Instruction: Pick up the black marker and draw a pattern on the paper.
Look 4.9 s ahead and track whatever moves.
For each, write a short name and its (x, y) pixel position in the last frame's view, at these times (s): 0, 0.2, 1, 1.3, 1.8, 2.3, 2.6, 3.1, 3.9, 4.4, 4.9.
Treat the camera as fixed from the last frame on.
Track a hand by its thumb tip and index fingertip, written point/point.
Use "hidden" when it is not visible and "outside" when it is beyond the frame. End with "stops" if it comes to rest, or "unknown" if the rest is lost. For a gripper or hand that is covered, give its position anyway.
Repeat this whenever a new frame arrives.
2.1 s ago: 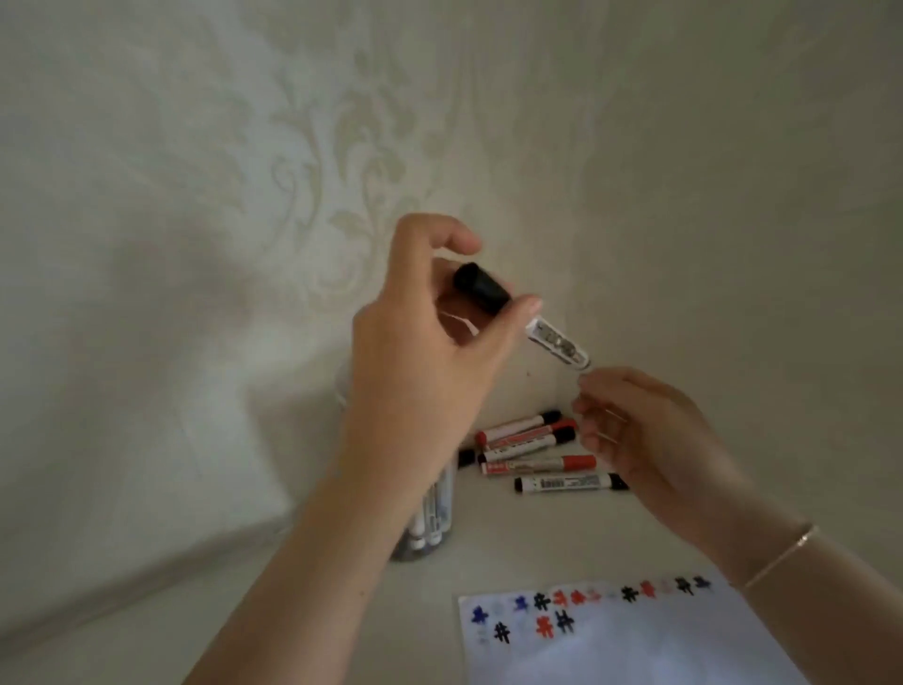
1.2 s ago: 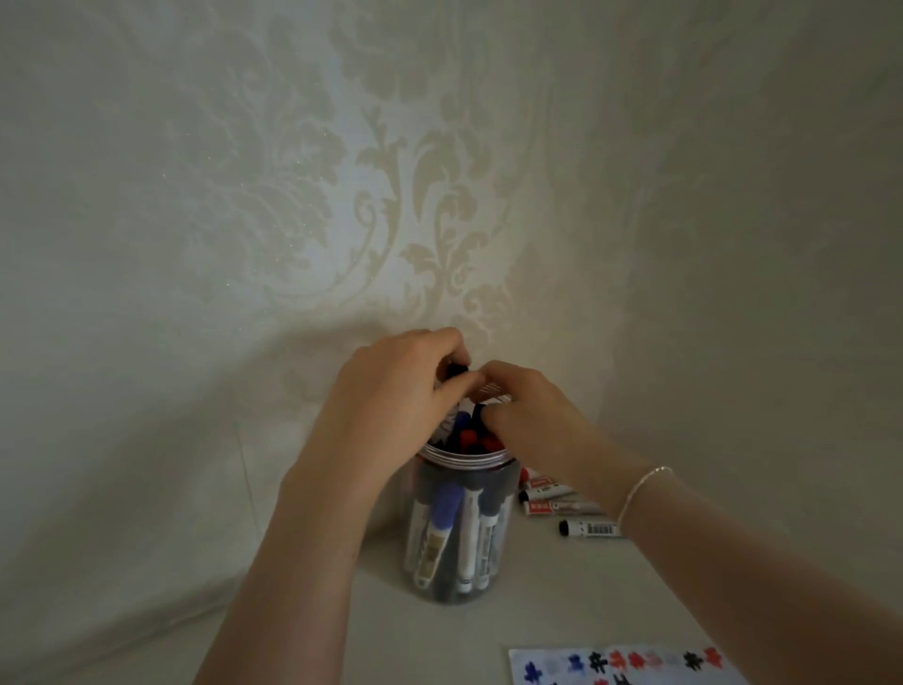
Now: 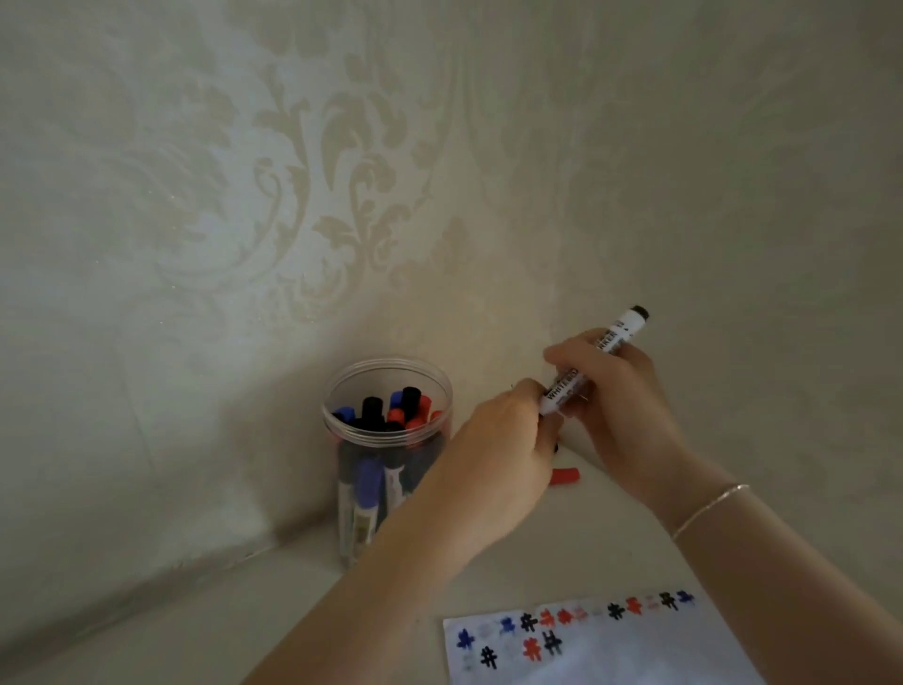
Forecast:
black whiteboard marker: (584, 367) (595, 365) (679, 545) (652, 572) (644, 573) (636, 570) (644, 571) (645, 564) (666, 578) (634, 578) (604, 589)
black marker cap: hidden hidden (539, 563) (520, 579) (518, 573) (518, 573) (518, 573) (518, 573) (520, 572) (544, 583) (514, 596)
left hand: (562, 400)/(559, 412) (580, 395)/(596, 406) (553, 569)/(561, 515) (548, 602)/(545, 552) outside/(582, 598) outside/(583, 605) outside/(582, 603) outside/(580, 600) (523, 579)/(523, 542) (538, 593)/(551, 559) (557, 590)/(556, 606)
right hand: (539, 356)/(572, 360) (530, 361)/(567, 380) (589, 536)/(621, 542) (599, 574)/(617, 588) (592, 578)/(607, 599) (591, 582)/(606, 594) (593, 576)/(604, 589) (595, 577)/(613, 598) (617, 527)/(622, 559) (587, 537)/(621, 580) (636, 515)/(643, 569)

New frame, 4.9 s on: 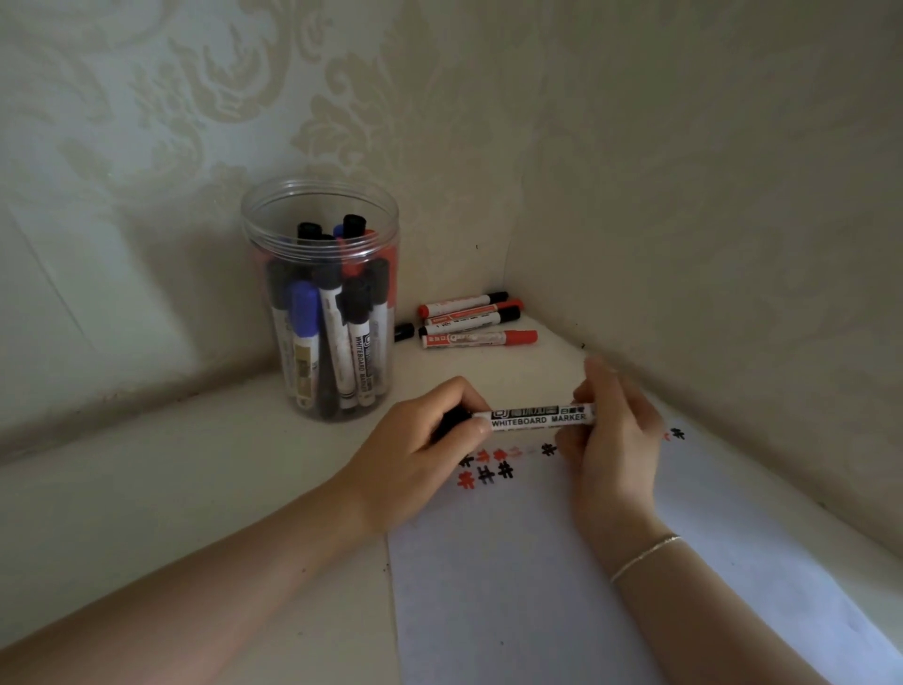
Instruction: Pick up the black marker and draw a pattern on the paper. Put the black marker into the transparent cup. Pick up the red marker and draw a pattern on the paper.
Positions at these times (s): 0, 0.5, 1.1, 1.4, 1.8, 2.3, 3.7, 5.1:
black whiteboard marker: (543, 417) (517, 418) (508, 420) (520, 296) (286, 69) (311, 171) hidden hidden
black marker cap: (454, 421) (433, 413) (424, 412) (464, 244) outside (295, 68) hidden hidden
red marker: (480, 339) (480, 339) (480, 339) (480, 339) (480, 339) (480, 339) hidden (565, 282)
left hand: (497, 416)/(496, 433) (493, 403)/(478, 420) (469, 407)/(463, 408) (517, 267)/(481, 210) outside (317, 81)/(336, 77) (502, 335)/(504, 270) (541, 317)/(483, 371)
right hand: (585, 359)/(584, 405) (542, 368)/(567, 426) (537, 372)/(565, 431) (552, 282)/(541, 335) (363, 207)/(333, 194) (354, 232)/(333, 250) (508, 309)/(506, 301) (503, 299)/(518, 317)

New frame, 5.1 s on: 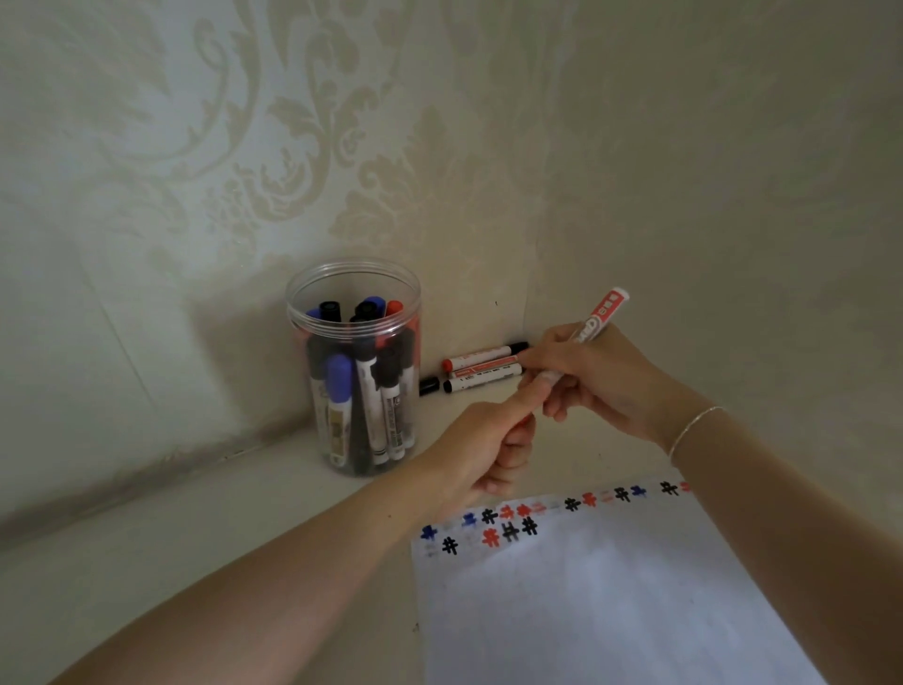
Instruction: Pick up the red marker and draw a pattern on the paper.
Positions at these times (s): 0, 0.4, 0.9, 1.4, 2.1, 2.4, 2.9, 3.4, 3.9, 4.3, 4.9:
red marker: (578, 340) (637, 358) (619, 403) (608, 451) (599, 452) (597, 447) (604, 449) (644, 441) (606, 437) (617, 436) (592, 433)
red marker cap: hidden (517, 427) (503, 431) (493, 433) (493, 433) (493, 433) (493, 433) (493, 433) (505, 434) (512, 431) (515, 423)
left hand: (555, 377)/(503, 427) (528, 434)/(526, 398) (500, 467)/(524, 436) (524, 556)/(547, 485) (532, 592)/(553, 490) (531, 589)/(552, 490) (530, 590)/(549, 489) (537, 526)/(547, 495) (508, 438)/(495, 391) (509, 429)/(520, 412) (517, 422)/(532, 407)
right hand: (520, 358)/(535, 375) (596, 352)/(600, 363) (565, 376)/(564, 394) (553, 462)/(575, 483) (552, 466)/(576, 487) (556, 466)/(584, 480) (554, 466)/(571, 480) (574, 416)/(600, 445) (597, 406)/(600, 425) (608, 415)/(611, 427) (585, 405)/(584, 422)

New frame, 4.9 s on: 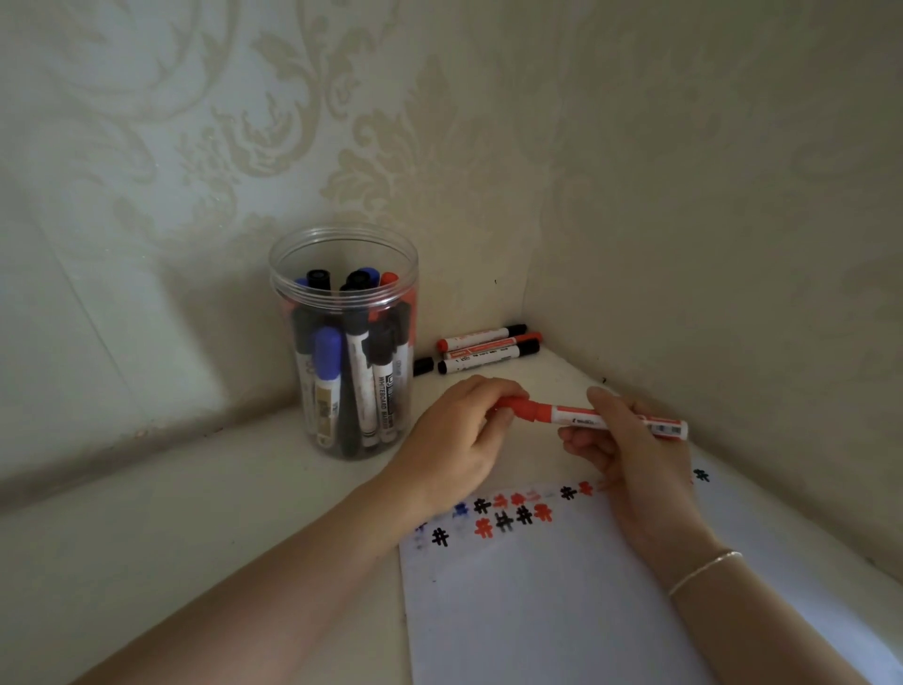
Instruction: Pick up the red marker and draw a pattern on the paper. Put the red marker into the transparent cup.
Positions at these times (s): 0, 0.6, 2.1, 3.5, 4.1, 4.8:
red marker: (595, 419) (556, 422) (336, 214) (295, 181) (357, 223) (402, 209)
red marker cap: (514, 407) hidden (325, 150) (265, 85) (358, 204) (444, 165)
black whiteboard marker: (488, 357) (488, 357) (488, 357) (445, 267) (431, 262) (428, 246)
left hand: (516, 407)/(532, 391) (523, 408)/(531, 434) (348, 164)/(350, 130) (314, 103)/(279, 68) (379, 250)/(371, 209) (332, 261)/(360, 269)
right hand: (589, 390)/(587, 408) (605, 392)/(600, 432) (386, 267)/(350, 251) (404, 258)/(413, 289) (390, 299)/(351, 234) (369, 204)/(397, 204)

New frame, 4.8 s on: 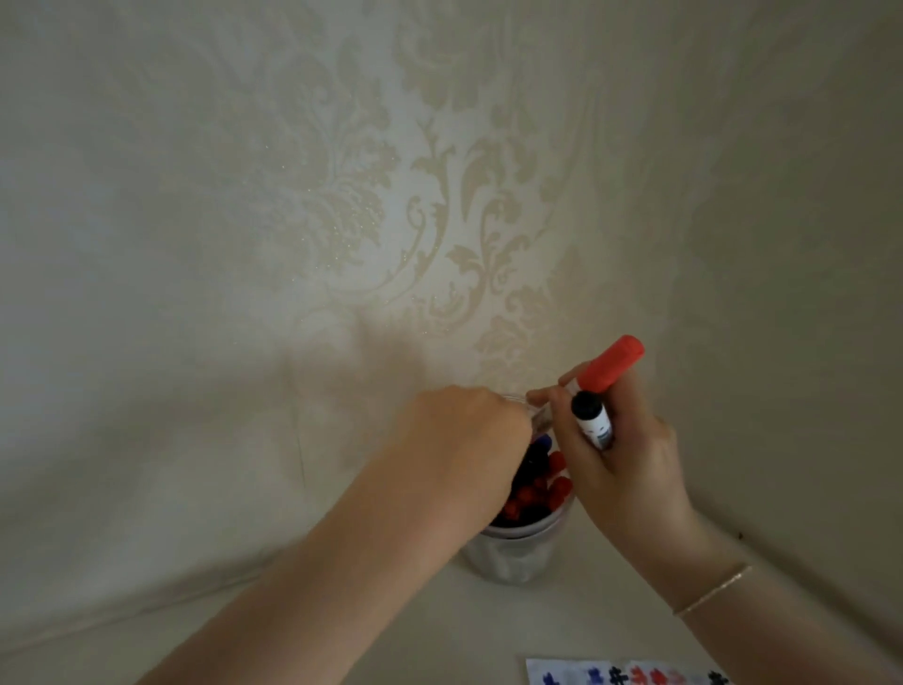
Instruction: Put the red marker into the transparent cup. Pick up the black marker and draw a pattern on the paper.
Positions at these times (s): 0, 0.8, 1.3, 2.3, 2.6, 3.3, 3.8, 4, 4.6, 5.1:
red marker: (571, 393) (616, 436) (619, 424) (567, 404) (582, 411) (547, 429) hidden hidden hidden hidden
red marker cap: (611, 363) (671, 400) (667, 393) (600, 384) (592, 401) (547, 427) hidden hidden hidden hidden
black whiteboard marker: (597, 428) (640, 464) (634, 457) (618, 449) (596, 424) (603, 413) (617, 387) (641, 415) (701, 465) (698, 494)
black marker cap: hidden hidden hidden hidden hidden hidden hidden (661, 480) (675, 516) (645, 541)
transparent cup of markers: (519, 501) (535, 512) (536, 504) (530, 493) (537, 490) (543, 486) (529, 485) (523, 483) (517, 473) (517, 473)
left hand: (497, 418)/(513, 421) (495, 505)/(487, 485) (544, 440)/(513, 451) (520, 452)/(510, 473) (536, 448)/(530, 450) (565, 432)/(534, 439) (550, 408)/(536, 420) (532, 391)/(526, 396) (673, 515)/(653, 498) (687, 516)/(698, 553)
right hand: (551, 394)/(560, 381) (610, 434)/(604, 418) (603, 437)/(604, 410) (554, 411)/(564, 396) (556, 430)/(559, 411) (552, 413)/(545, 417) (575, 391)/(559, 398) (588, 390)/(574, 390) (684, 400)/(694, 460) (650, 490)/(668, 510)

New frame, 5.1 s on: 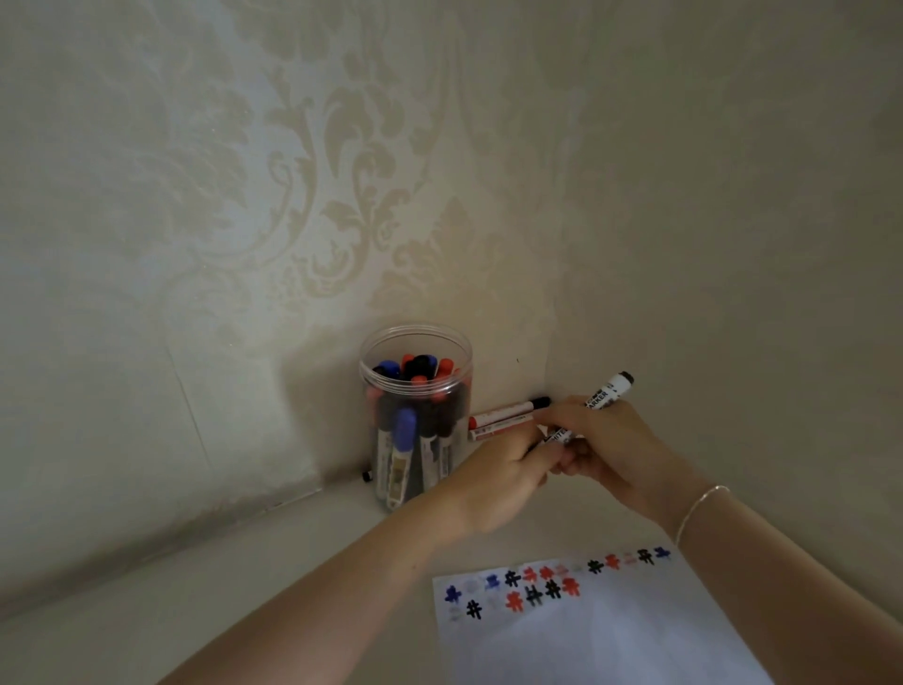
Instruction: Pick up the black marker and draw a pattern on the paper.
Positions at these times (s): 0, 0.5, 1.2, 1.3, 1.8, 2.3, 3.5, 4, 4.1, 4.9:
black whiteboard marker: (580, 417) (648, 422) (656, 513) (653, 516) (642, 515) (643, 514) (682, 516) (659, 511) (658, 510) (627, 517)
black marker cap: (529, 462) (519, 485) (524, 509) (524, 509) (524, 509) (524, 509) (532, 520) (536, 509) (535, 509) (544, 524)
left hand: (562, 434)/(569, 463) (529, 487)/(543, 448) (586, 621)/(572, 541) (585, 632)/(577, 550) (585, 631)/(581, 556) (587, 633)/(583, 557) (526, 519)/(550, 486) (550, 513)/(540, 499) (549, 515)/(538, 500) (563, 532)/(558, 512)
right hand: (534, 418)/(547, 431) (610, 392)/(615, 419) (605, 520)/(612, 531) (603, 522)/(612, 536) (598, 528)/(605, 537) (602, 533)/(611, 547) (604, 481)/(627, 501) (637, 479)/(645, 500) (636, 480)/(641, 497) (607, 487)/(626, 521)

